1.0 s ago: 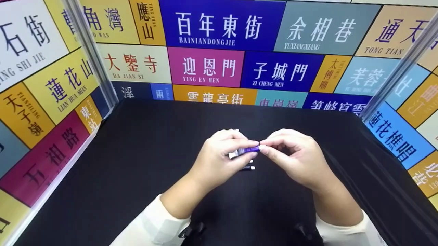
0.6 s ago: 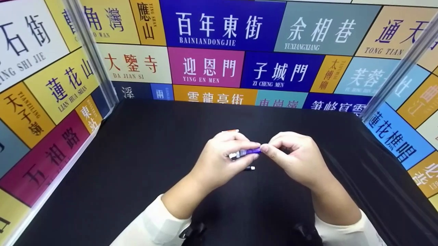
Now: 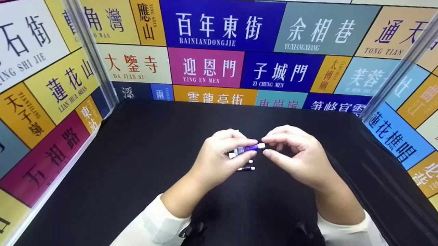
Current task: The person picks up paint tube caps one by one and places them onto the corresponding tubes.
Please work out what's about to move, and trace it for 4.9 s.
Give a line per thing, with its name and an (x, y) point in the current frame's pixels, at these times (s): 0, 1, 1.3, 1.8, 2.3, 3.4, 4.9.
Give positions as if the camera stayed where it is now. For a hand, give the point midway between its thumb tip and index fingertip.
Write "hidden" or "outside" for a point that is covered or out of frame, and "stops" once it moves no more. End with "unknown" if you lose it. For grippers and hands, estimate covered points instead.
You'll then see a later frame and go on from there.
purple paint tube: (247, 149) (247, 151) (247, 149) (245, 146) (245, 148) (245, 141) (246, 174)
small white tube cap: (261, 146) (261, 147) (261, 146) (260, 143) hidden (258, 138) (254, 174)
left hand: (260, 145) (262, 147) (261, 145) (258, 143) (259, 144) (250, 139) (249, 171)
right hand: (268, 145) (268, 146) (270, 140) (264, 143) (263, 144) (271, 133) (273, 130)

